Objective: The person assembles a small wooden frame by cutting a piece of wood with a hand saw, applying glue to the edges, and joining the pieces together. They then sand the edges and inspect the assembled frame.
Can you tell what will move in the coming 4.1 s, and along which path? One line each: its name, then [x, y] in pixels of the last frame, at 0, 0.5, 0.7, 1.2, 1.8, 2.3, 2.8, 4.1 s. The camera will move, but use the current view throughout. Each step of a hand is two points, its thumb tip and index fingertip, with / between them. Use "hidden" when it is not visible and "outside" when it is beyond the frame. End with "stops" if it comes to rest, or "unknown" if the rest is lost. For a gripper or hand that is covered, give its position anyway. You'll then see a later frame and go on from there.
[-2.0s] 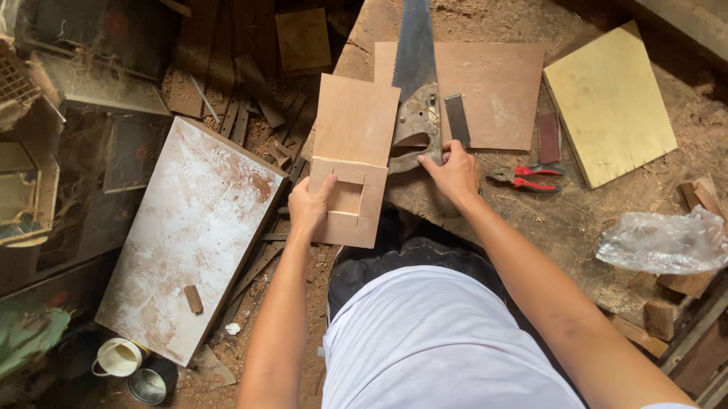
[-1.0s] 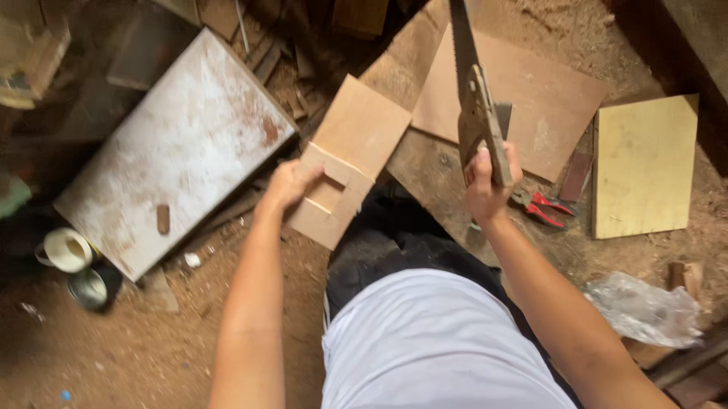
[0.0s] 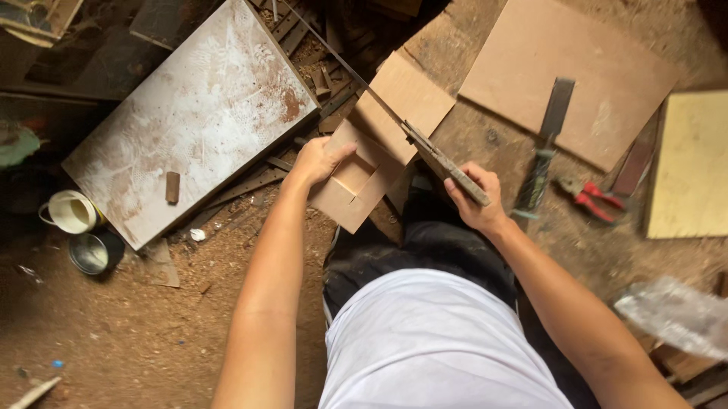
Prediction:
hand saw: [400, 123] [389, 137] [389, 143] [381, 149] [381, 147] [383, 139] [391, 159] [398, 165]
stack of plywood squares with square cutout: [354, 177] [342, 164] [341, 161] [344, 163] [351, 166] stops
left hand: [356, 146]/[345, 147] [349, 136]/[338, 135] [348, 133]/[337, 136] [354, 135]/[335, 142] [364, 135]/[344, 140] stops
right hand: [448, 176]/[456, 181] [424, 199]/[430, 201] [424, 210]/[431, 213] [419, 210]/[429, 215] [412, 215]/[427, 221] [417, 208]/[430, 219] [425, 227]/[436, 235] [430, 236]/[441, 244]

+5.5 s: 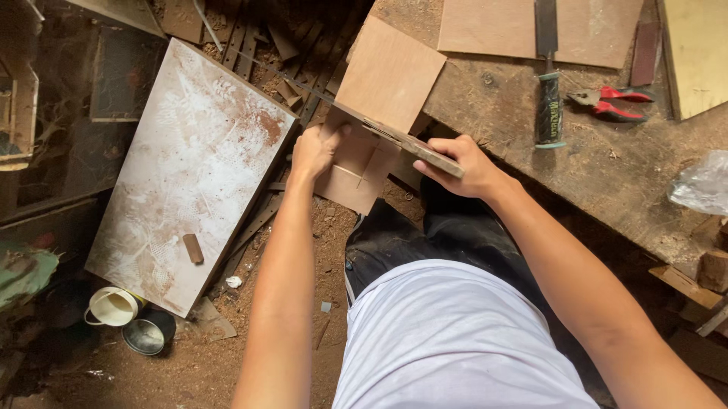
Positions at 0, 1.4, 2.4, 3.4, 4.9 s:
hand saw: [358, 117] [364, 115] [421, 122] [572, 90] [669, 105]
stack of plywood squares with square cutout: [354, 161] [368, 164] [370, 167] [377, 168] outside
long rectangular plywood strip: [378, 105] [398, 111] [393, 114] [445, 142] [544, 107]
left hand: [351, 125]/[335, 143] [369, 130]/[352, 141] [369, 142]/[352, 139] [361, 152]/[365, 126] outside
right hand: [420, 166]/[440, 167] [419, 171]/[434, 173] [458, 184]/[469, 192] [527, 142]/[547, 153] [607, 171]/[612, 173]

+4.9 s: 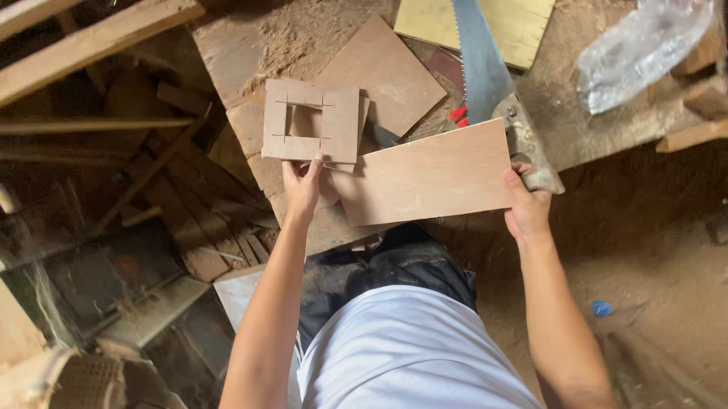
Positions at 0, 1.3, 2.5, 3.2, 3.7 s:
hand saw: [496, 97] [484, 238] [514, 259] [461, 305] [468, 280]
long rectangular plywood strip: [423, 174] [389, 264] [437, 256] [406, 249] [408, 240]
left hand: [319, 155]/[302, 146] [332, 190]/[336, 189] [433, 191]/[425, 172] [391, 199]/[419, 171] [402, 208]/[428, 183]
right hand: [506, 173]/[512, 168] [462, 302]/[474, 283] [486, 314]/[482, 299] [437, 306]/[437, 316] [439, 289]/[436, 305]

